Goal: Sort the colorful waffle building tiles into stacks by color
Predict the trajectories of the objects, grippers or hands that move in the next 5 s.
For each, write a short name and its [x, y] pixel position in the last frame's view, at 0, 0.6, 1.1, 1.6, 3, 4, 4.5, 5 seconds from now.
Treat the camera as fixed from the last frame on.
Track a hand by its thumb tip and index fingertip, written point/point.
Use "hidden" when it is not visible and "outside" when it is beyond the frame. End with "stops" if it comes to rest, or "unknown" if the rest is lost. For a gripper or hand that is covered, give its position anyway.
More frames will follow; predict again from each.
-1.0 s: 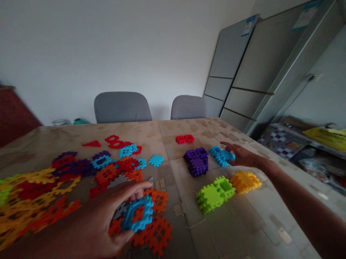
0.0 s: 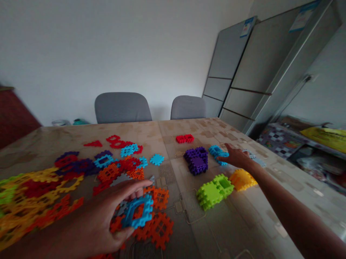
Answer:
light blue frame tile: [138, 212] [137, 207] [174, 171] [213, 140] hidden [215, 148] [216, 148] hidden
left hand: [128, 219]/[149, 185] [127, 216]/[146, 183] [166, 178]/[177, 150] [155, 191]/[170, 166] [133, 207]/[148, 191] [125, 212]/[142, 197] [121, 212]/[137, 200] [102, 227]/[117, 206]
right hand: [217, 157]/[223, 144] [219, 158]/[223, 144] [177, 168]/[179, 161] [209, 136]/[210, 136] unknown

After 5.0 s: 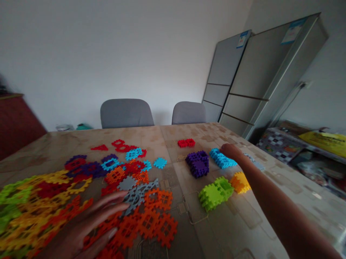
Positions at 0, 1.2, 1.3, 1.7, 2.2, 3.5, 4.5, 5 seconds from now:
left hand: [111, 226]/[124, 207] [113, 227]/[123, 208] [111, 225]/[121, 205] [74, 217]/[84, 200] outside/[65, 246] outside unknown

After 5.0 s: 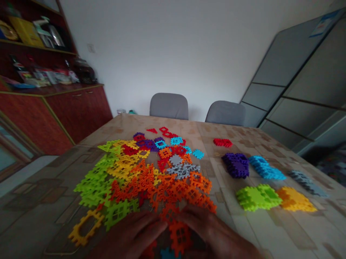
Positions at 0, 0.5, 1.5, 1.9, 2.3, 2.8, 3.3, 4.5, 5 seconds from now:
orange window tile: [180, 236] [183, 236] [190, 235] [190, 238] [191, 242] [187, 240] stops
orange window tile: [170, 214] [170, 214] [168, 214] [168, 214] [169, 214] [166, 216] [169, 214] [187, 233] [187, 237]
right hand: [190, 258]/[169, 216] [202, 207]/[195, 185] [192, 258]/[184, 224] outside/[185, 225] [204, 255]/[180, 229] outside/[173, 218] [203, 219]/[193, 209] [193, 234]/[183, 230] [198, 229]/[192, 230]

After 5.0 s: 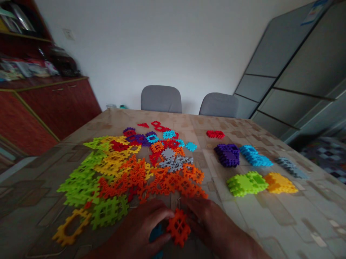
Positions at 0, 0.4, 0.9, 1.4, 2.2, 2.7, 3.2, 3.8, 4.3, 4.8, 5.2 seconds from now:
orange window tile: [179, 230] [184, 232] [174, 214] [172, 215] [173, 215] [173, 216] [173, 216] [174, 219] [174, 219] [173, 216] [172, 216]
orange window tile: [178, 226] [184, 230] [174, 211] hidden hidden hidden hidden hidden hidden hidden hidden
orange window tile: [198, 194] [194, 194] [193, 187] [172, 211] [172, 211] hidden hidden hidden hidden hidden hidden
orange square tile: hidden hidden hidden [185, 185] [196, 195] [173, 211] [173, 211] [174, 215] [174, 215] hidden hidden
orange window tile: hidden hidden hidden hidden hidden hidden [169, 182] [169, 183] [165, 200] [172, 211] [172, 211]
orange square tile: hidden hidden hidden hidden hidden [196, 176] [196, 176] [197, 175] [199, 180] [198, 189] [199, 195]
left hand: [164, 234]/[174, 222] outside/[188, 203] [163, 225]/[179, 192] [158, 220]/[169, 187] [166, 225]/[171, 191] [158, 198]/[166, 183] [162, 231]/[174, 195] [161, 215]/[188, 210] [162, 214]/[171, 179] [166, 235]/[175, 191] [161, 232]/[174, 190]
right hand: [189, 218]/[184, 220] [189, 197]/[187, 178] [192, 196]/[188, 172] [186, 218]/[176, 184] [197, 204]/[191, 177] [184, 227]/[171, 187] [201, 185]/[194, 169] [201, 182]/[200, 164] [203, 189]/[200, 166] [203, 199]/[190, 176] [200, 202]/[193, 174]

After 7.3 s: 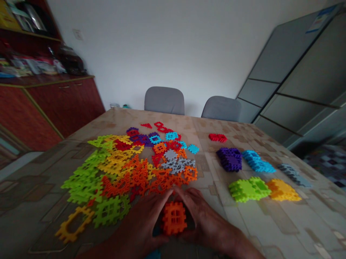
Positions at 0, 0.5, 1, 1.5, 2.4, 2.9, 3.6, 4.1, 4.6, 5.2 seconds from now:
orange square tile: [174, 217] [173, 218] [173, 218] [173, 219] [190, 199] [176, 216] [175, 217] stops
left hand: [163, 238]/[172, 192] [165, 238]/[172, 193] [162, 243]/[172, 193] [162, 239]/[176, 198] [160, 235]/[173, 193] [154, 230]/[171, 192] [165, 251]/[174, 196] [168, 241]/[173, 194] [170, 238]/[173, 196] [168, 236]/[171, 199]
right hand: [181, 246]/[171, 187] [182, 244]/[171, 186] [181, 245]/[174, 185] [185, 236]/[174, 187] [189, 215]/[190, 172] [180, 238]/[172, 186] [184, 245]/[174, 188] [183, 243]/[176, 185] [180, 242]/[175, 187] [179, 243]/[172, 189]

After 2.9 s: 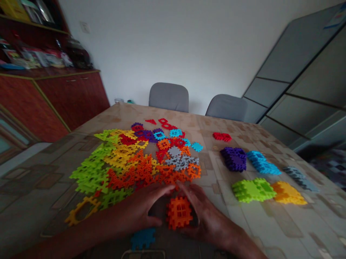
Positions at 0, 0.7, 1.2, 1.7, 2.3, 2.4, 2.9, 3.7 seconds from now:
left hand: [157, 223]/[175, 188] [167, 244]/[177, 192] [170, 234]/[176, 190] [173, 232]/[176, 192] [170, 230]/[175, 194] [172, 229]/[175, 194] [171, 233]/[173, 192] [166, 228]/[171, 202]
right hand: [183, 233]/[176, 182] [187, 239]/[178, 184] [185, 238]/[181, 181] [182, 236]/[179, 183] [181, 238]/[176, 185] [181, 238]/[176, 185] [179, 242]/[173, 196] [189, 238]/[179, 192]

